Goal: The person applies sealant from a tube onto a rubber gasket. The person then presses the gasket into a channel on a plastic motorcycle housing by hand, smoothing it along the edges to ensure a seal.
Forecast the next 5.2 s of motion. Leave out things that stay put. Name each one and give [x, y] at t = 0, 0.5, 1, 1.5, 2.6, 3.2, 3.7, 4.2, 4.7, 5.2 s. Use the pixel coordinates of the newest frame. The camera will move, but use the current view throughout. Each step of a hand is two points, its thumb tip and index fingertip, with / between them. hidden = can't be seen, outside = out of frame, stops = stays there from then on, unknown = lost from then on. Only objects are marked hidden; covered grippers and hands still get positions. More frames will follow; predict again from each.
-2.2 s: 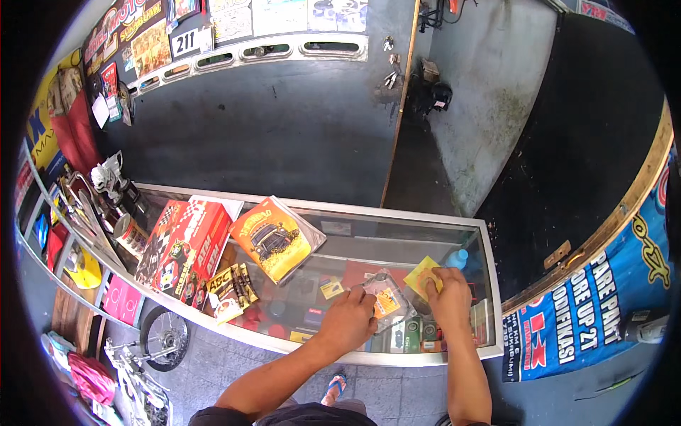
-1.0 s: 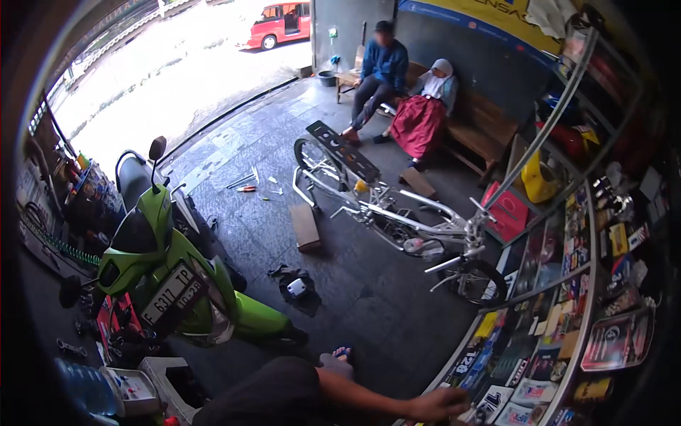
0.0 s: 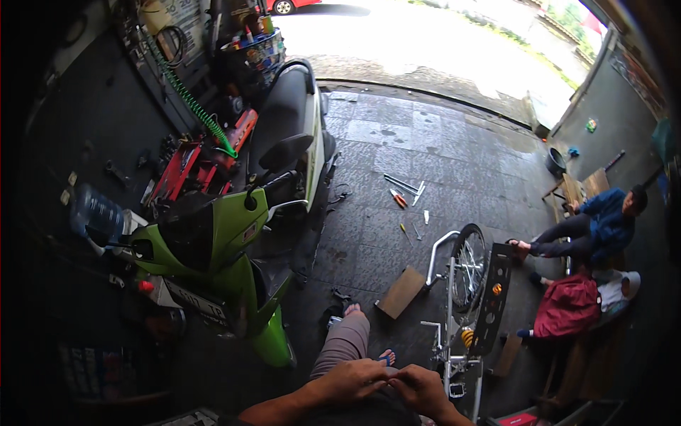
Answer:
black rubber gasket: hidden [399, 248] [377, 187] [357, 215] hidden hidden hidden [365, 256] [361, 255] [358, 256]
clear plastic bag: [392, 373] [400, 250] [378, 190] [360, 213] [359, 255] [364, 253] [364, 251] [365, 256] [361, 255] [356, 254]
white paper label: hidden [401, 248] [374, 185] [356, 211] hidden hidden hidden hidden hidden [358, 251]
small torn plastic scrap: hidden hidden hidden hidden hidden hidden hidden [333, 267] [343, 269] [352, 270]
left hand: [385, 383]/[387, 376] [395, 263]/[400, 250] [377, 188]/[374, 190] [362, 213]/[362, 209] [359, 257]/[357, 258] [361, 255]/[361, 256] [362, 253]/[363, 255] [332, 261]/[336, 261] [354, 260]/[355, 264] [360, 260]/[366, 262]
right hand: [391, 382]/[394, 377] [412, 258]/[422, 253] [420, 218]/[423, 223] [422, 293]/[425, 291] [361, 248]/[357, 248] [362, 248]/[360, 247] [366, 251]/[365, 250] [368, 248]/[366, 248] [366, 249]/[365, 248] [372, 260]/[368, 256]

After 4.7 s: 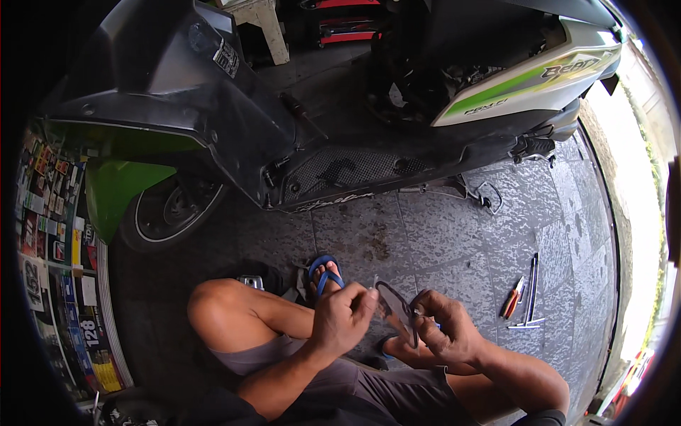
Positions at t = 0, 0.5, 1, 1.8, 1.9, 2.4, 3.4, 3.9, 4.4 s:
black rubber gasket: [396, 311] [393, 302] [389, 276] [398, 310] [388, 323] [388, 306] [423, 310] [414, 313] [414, 316]
clear plastic bag: [396, 311] [395, 296] [391, 272] [396, 310] [418, 298] [382, 302] [370, 252] stops
white paper label: hidden [404, 297] [404, 265] [412, 304] [413, 310] [412, 304] [409, 293] stops
small torn plastic scrap: [351, 273] [360, 288] stops
left hand: [378, 295]/[371, 300] [385, 311]/[384, 326] [378, 299]/[378, 313] [388, 324]/[379, 328] [373, 323]/[364, 330] [372, 320]/[373, 322] [404, 313]/[405, 298] [382, 296]/[394, 315] [403, 310]/[407, 306]
right hand: [419, 322]/[420, 318] [394, 341]/[402, 328] [399, 320]/[406, 302] [408, 320]/[421, 316] [460, 274]/[463, 280] [413, 314]/[419, 303] [437, 298]/[435, 313] [444, 293]/[436, 303] [450, 297]/[430, 309]

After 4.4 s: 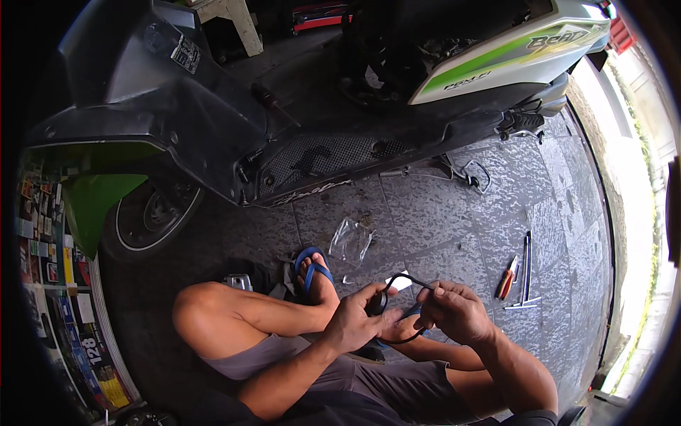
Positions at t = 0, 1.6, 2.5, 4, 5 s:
black rubber gasket: [403, 308] [377, 305] [486, 279] [482, 283] [462, 273]
silver engine cover housing: [237, 283] [237, 283] [237, 283] [307, 254] [256, 299]
left hand: [391, 302]/[395, 296] [360, 300]/[360, 290] [275, 322]/[271, 328] [285, 240]/[320, 238] [243, 262]/[241, 266]
right hand: [440, 286]/[420, 299] [396, 300]/[391, 301] [486, 267]/[487, 275] [488, 275]/[490, 284] [495, 259]/[474, 271]

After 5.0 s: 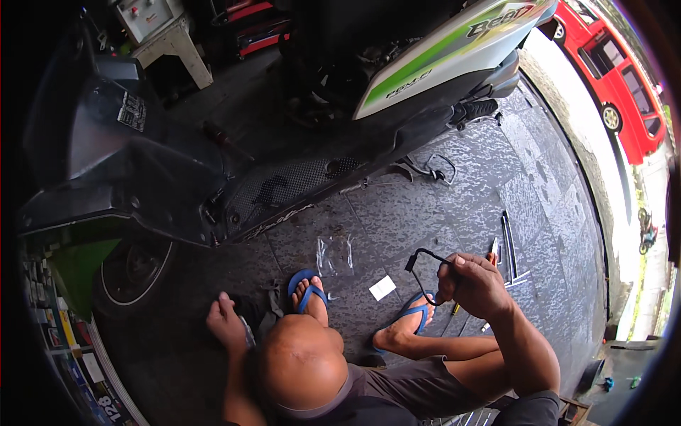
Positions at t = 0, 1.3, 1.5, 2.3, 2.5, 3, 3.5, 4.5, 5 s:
black rubber gasket: [429, 276] [385, 373] [390, 378] [353, 334] [350, 333] [387, 301] [446, 369] hidden hidden
sealant tube: [485, 327] [485, 327] [485, 327] [485, 327] [480, 319] [506, 302] [463, 336] [419, 311] [418, 325]
left hand: [225, 300]/[225, 304] [368, 382]/[387, 377] [375, 391]/[389, 379] [344, 342]/[352, 325] [347, 324]/[347, 295] [378, 327]/[387, 330] [449, 356]/[435, 343] [415, 350]/[404, 341] [414, 350]/[416, 350]
right hand: [460, 256]/[441, 272] [404, 386]/[399, 378] [395, 394]/[396, 385] [486, 328]/[484, 329] [473, 330]/[474, 333] [508, 303]/[503, 305] [464, 339]/[449, 341] [427, 340]/[418, 336] [409, 354]/[408, 355]

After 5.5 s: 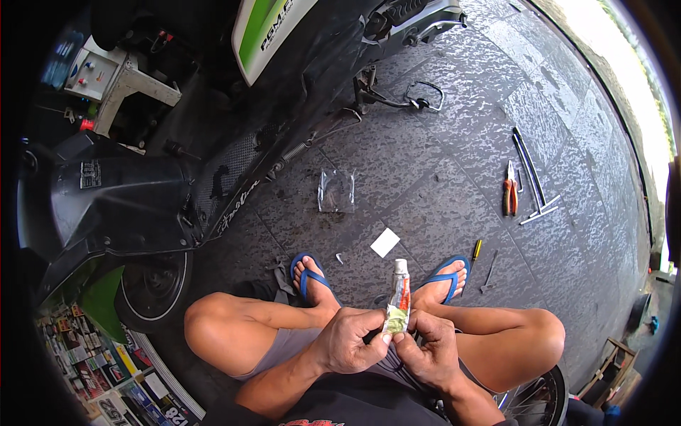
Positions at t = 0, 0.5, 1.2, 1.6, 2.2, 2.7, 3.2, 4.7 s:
black rubber gasket: hidden [403, 366] hidden hidden hidden hidden [392, 376] hidden
sealant tube: [398, 300] [403, 305] [402, 314] [396, 318] [399, 320] [397, 325] [398, 337] [397, 332]
left hand: [389, 334]/[397, 333] [391, 333]/[402, 337] [390, 335]/[397, 339] [387, 333]/[398, 332] [390, 334]/[391, 338] [389, 336]/[392, 339] [395, 342]/[402, 342] [398, 320]/[384, 319]
right hand: [397, 333]/[402, 336] [399, 334]/[405, 343] [398, 335]/[398, 337] [393, 334]/[398, 337] [395, 335]/[397, 335] [393, 338]/[399, 338] [400, 343]/[405, 348] [394, 332]/[387, 341]

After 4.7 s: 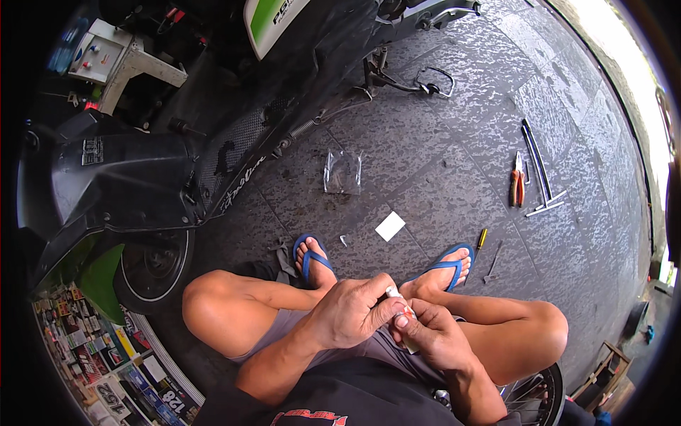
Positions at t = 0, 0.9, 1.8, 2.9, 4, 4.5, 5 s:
black rubber gasket: hidden hidden [384, 361] hidden [400, 321] [398, 319] [395, 305]
sealant tube: [402, 315] [399, 310] [399, 324] [391, 316] [428, 299] [431, 302] [432, 304]
left hand: [405, 303]/[390, 302] [399, 315]/[396, 305] [396, 329]/[397, 329] [388, 309]/[380, 301] [399, 307]/[390, 301] [400, 309]/[391, 303] [401, 314]/[393, 307]
right hand: [400, 316]/[392, 325] [400, 314]/[395, 317] [396, 329]/[396, 330] [388, 327]/[396, 318] [428, 294]/[416, 294] [427, 301]/[423, 305] [430, 304]/[422, 302]

